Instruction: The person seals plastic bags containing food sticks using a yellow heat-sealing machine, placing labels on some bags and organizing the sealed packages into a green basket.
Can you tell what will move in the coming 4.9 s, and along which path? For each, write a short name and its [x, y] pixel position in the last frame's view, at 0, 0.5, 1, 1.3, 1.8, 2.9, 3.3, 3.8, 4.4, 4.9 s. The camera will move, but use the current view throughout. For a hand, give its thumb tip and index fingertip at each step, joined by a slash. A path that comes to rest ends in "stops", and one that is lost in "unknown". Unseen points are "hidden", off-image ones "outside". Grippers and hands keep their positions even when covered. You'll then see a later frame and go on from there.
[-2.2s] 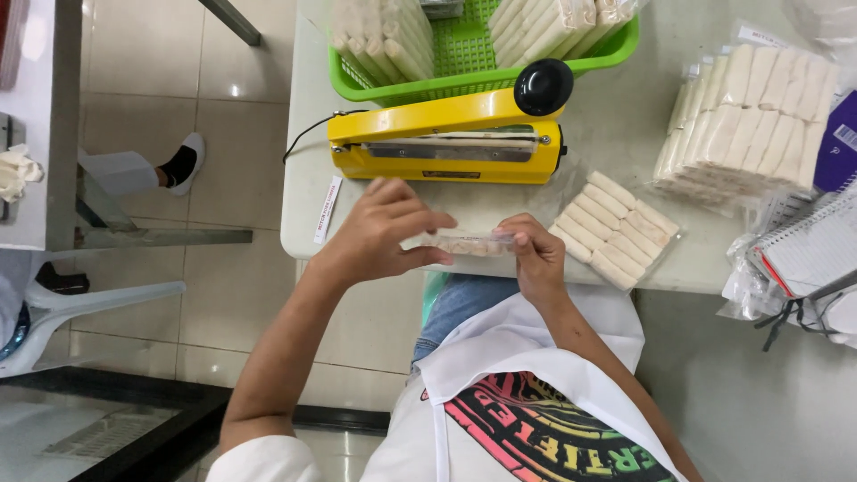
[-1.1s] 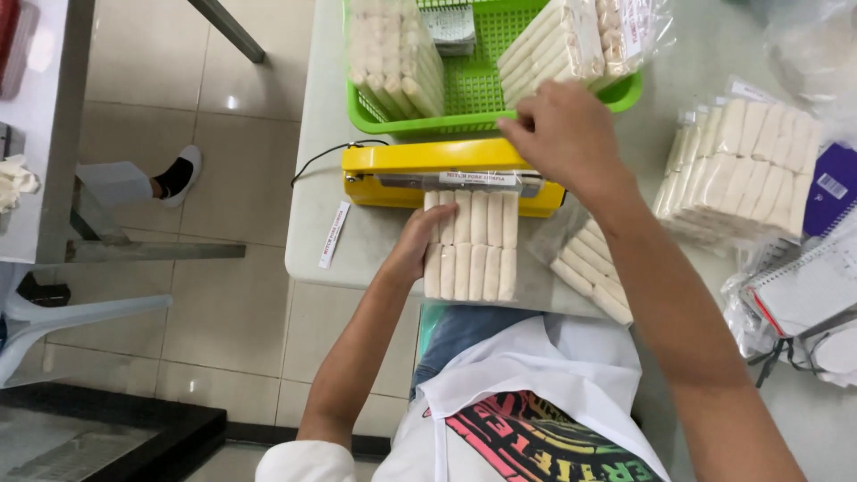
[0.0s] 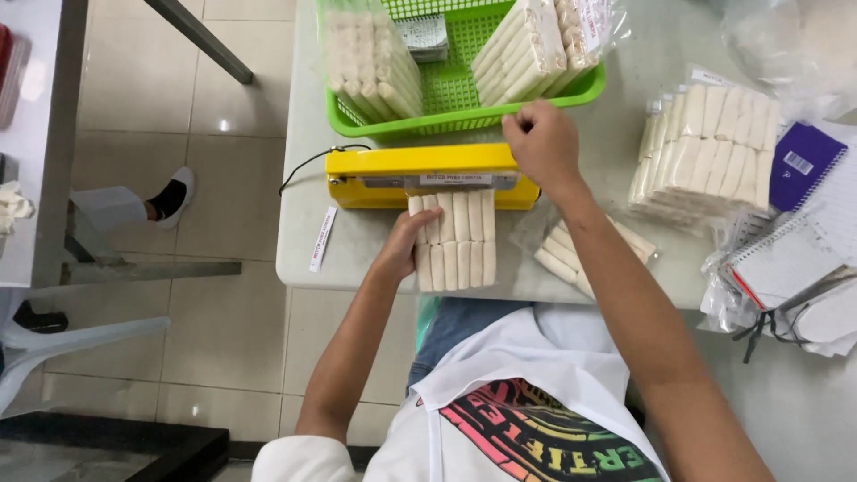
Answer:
clear bag of food sticks: [454, 237] [438, 40] [502, 25] [494, 57] [501, 56] [505, 49] stops
clear bag of food sticks: [583, 257] [583, 257] [583, 257] [583, 257] [583, 257] [583, 257] [583, 257] [576, 249] [582, 265] [541, 257]
bunch of labeled food stick bags: [542, 47] [542, 47] [542, 47] [542, 47] [556, 41] [568, 33] stops
left hand: [446, 202]/[443, 202] [405, 10]/outside [507, 77]/[500, 77] [550, 10]/outside [495, 15]/[472, 36] [499, 4]/[500, 28] [607, 246]/[607, 210] [537, 256]/[539, 224] [565, 281]/[560, 253] [511, 244]/[515, 243]
right hand: [505, 123]/[522, 138] [665, 262]/[663, 254] [696, 290]/[686, 283] [605, 96]/[604, 91] [578, 57]/[586, 31] [651, 166]/[640, 153] [602, 256]/[617, 227] [583, 238]/[603, 216] [630, 237]/[637, 240] [594, 284]/[596, 228]

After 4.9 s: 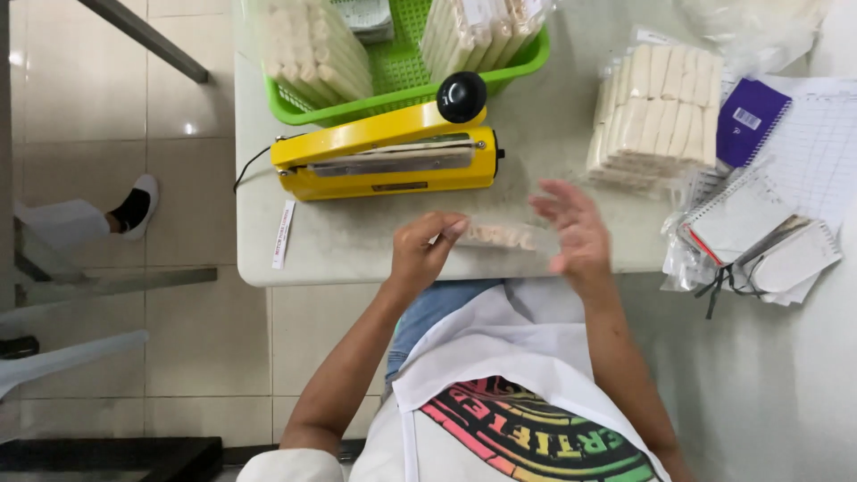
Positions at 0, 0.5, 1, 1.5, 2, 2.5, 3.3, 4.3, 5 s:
clear bag of food sticks: [495, 237] [484, 248] [391, 214] [390, 210] [395, 202] [391, 210] [409, 242] [419, 233] [440, 231]
white paper label strip: [284, 233] [284, 233] [284, 233] [284, 233] [284, 233] [284, 233] [288, 218] [276, 232] [409, 216]
left hand: [465, 226]/[469, 225] [477, 236]/[472, 223] [382, 195]/[384, 194] [380, 187]/[384, 188] [383, 184]/[385, 186] [385, 190]/[388, 187] [313, 239]/[292, 223] [262, 237]/[265, 235] [398, 211]/[403, 213]
right hand: [548, 260]/[549, 204] [513, 189]/[514, 192] [468, 65]/[467, 78] [455, 111]/[474, 113] [477, 112]/[491, 123] [474, 95]/[485, 82] [469, 236]/[470, 231] [474, 229]/[476, 227] [490, 228]/[484, 224]

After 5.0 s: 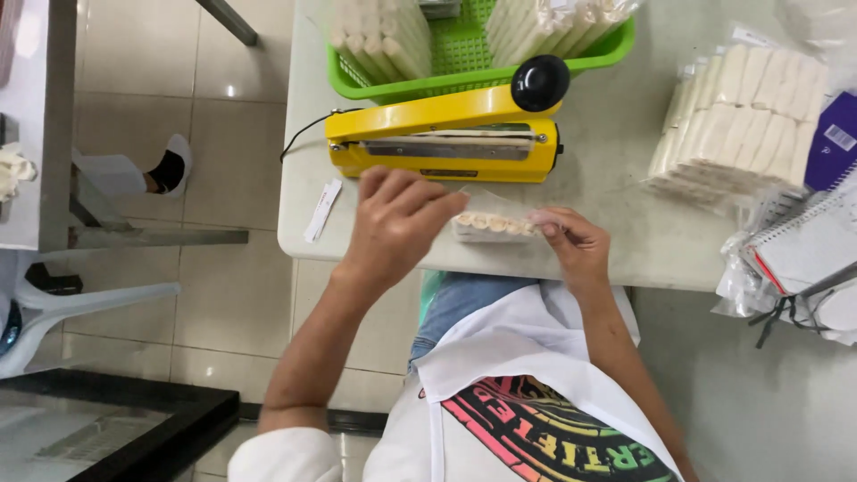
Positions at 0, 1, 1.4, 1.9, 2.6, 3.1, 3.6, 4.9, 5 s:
clear bag of food sticks: [493, 224] [523, 227] [521, 227] [522, 225] [516, 224] [518, 225] [505, 211] [463, 205] [459, 207]
white paper label strip: [462, 204] [547, 223] [538, 220] [526, 219] [519, 221] [520, 221] [508, 204] [463, 144] [459, 147]
left hand: [453, 199]/[458, 201] [533, 203]/[522, 213] [512, 223]/[517, 217] [504, 226]/[510, 222] [495, 213]/[502, 216] [501, 221]/[502, 219] [500, 240]/[498, 210] [454, 178]/[450, 176] [454, 176]/[450, 174]
right hand: [541, 224]/[534, 218] [530, 232]/[531, 222] [533, 230]/[531, 218] [552, 212]/[529, 205] [558, 217]/[542, 216] [563, 220]/[544, 221] [570, 193]/[553, 199] [522, 108]/[534, 113] [522, 108]/[535, 112]

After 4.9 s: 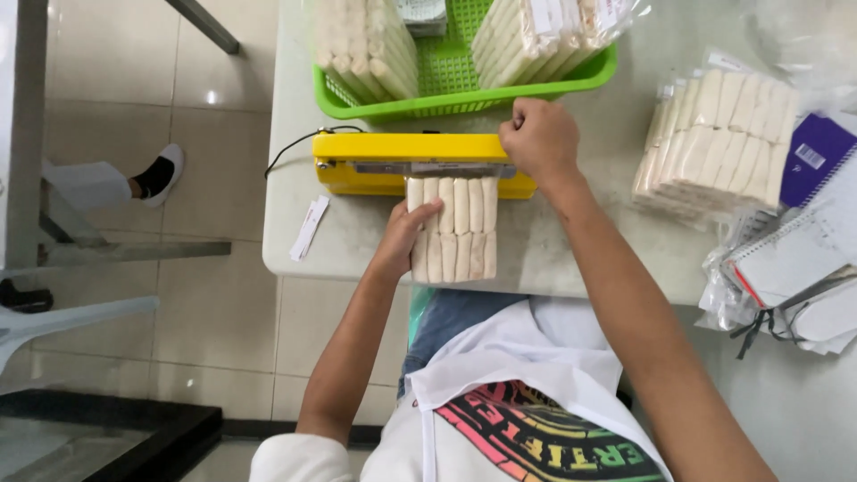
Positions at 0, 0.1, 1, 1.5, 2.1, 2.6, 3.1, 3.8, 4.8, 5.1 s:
clear bag of food sticks: [453, 228] [449, 230] [418, 158] [475, 15] [482, 43] [485, 43] [487, 30] stops
stack of bagged food sticks: [364, 48] [364, 48] [364, 48] [364, 48] [364, 48] [364, 48] [364, 48] [390, 5] [615, 249] [614, 249]
bunch of labeled food stick bags: [578, 29] [578, 29] [578, 29] [578, 29] [578, 29] outside [566, 25] stops
left hand: [444, 202]/[440, 197] [444, 199]/[439, 196] [395, 156]/[389, 152] [496, 48]/[472, 18] outside/[461, 18] outside outside outside/[347, 8] [600, 187]/[585, 191] [594, 189]/[573, 197]
right hand: [510, 132]/[522, 137] [510, 132]/[523, 137] [583, 204]/[589, 185] [601, 257]/[599, 255] [648, 25]/[628, 24] outside [642, 110]/[611, 98] [683, 230]/[644, 221] [705, 241]/[664, 235] [706, 238]/[663, 233]

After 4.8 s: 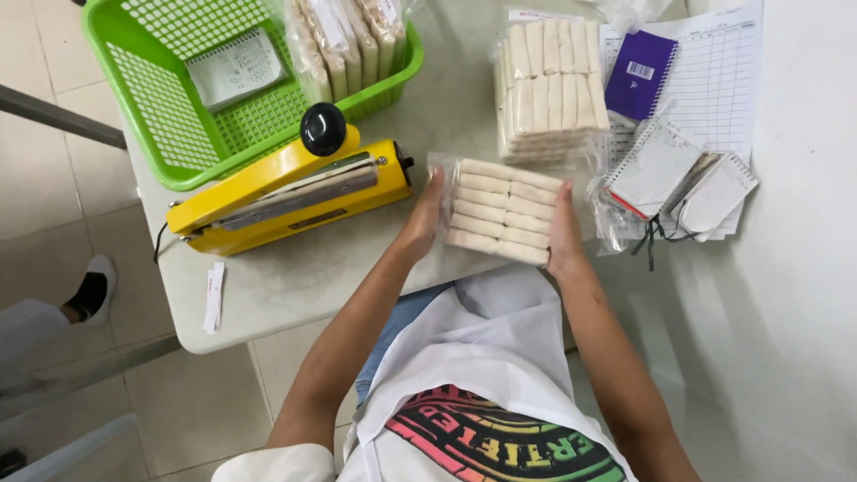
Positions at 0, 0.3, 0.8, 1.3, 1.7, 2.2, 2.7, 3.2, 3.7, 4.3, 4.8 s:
stack of bagged food sticks: [501, 210] [503, 210] [512, 202] [491, 199] [491, 199] [491, 199] [491, 199] [505, 212] [507, 201] [481, 206] [481, 206]
clear bag of food sticks: [501, 210] [503, 209] [516, 200] [491, 197] [491, 197] [491, 197] [491, 197] [506, 209] [508, 202] [493, 205] [390, 236]
left hand: [451, 160]/[456, 166] [454, 163]/[455, 175] [506, 186]/[512, 158] [512, 191]/[519, 150] [514, 193]/[519, 152] [518, 204]/[520, 157] [517, 206]/[521, 159] [485, 173]/[463, 146] [475, 159]/[458, 141] [437, 222]/[438, 235] [328, 252]/[328, 257]
right hand: [565, 176]/[544, 181] [564, 174]/[541, 180] [546, 202]/[536, 158] [519, 209]/[518, 170] [517, 205]/[518, 164] [491, 220]/[513, 158] [488, 229]/[514, 156] [546, 174]/[570, 166] [547, 168]/[562, 162] [450, 158]/[451, 155] [440, 218]/[448, 214]

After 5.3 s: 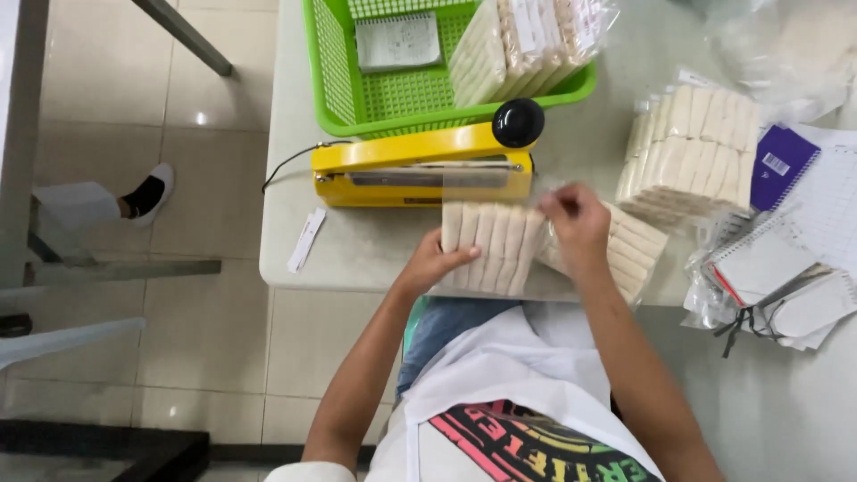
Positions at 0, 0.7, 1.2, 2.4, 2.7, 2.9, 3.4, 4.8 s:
clear bag of food sticks: [490, 245] [442, 215] [441, 216] [441, 223] [439, 223] [443, 218] [473, 253] [466, 256]
left hand: [482, 253]/[474, 239] [431, 210]/[430, 206] [434, 204]/[430, 201] [433, 209]/[431, 206] [432, 210]/[429, 207] [437, 221]/[435, 210] [456, 275]/[455, 247] [322, 238]/[315, 234]
right hand: [540, 196]/[548, 201] [548, 64]/[541, 90] [508, 133]/[525, 144] [512, 132]/[522, 151] [514, 123]/[522, 145] [521, 116]/[531, 126] [507, 247]/[507, 251] [506, 252]/[503, 250]

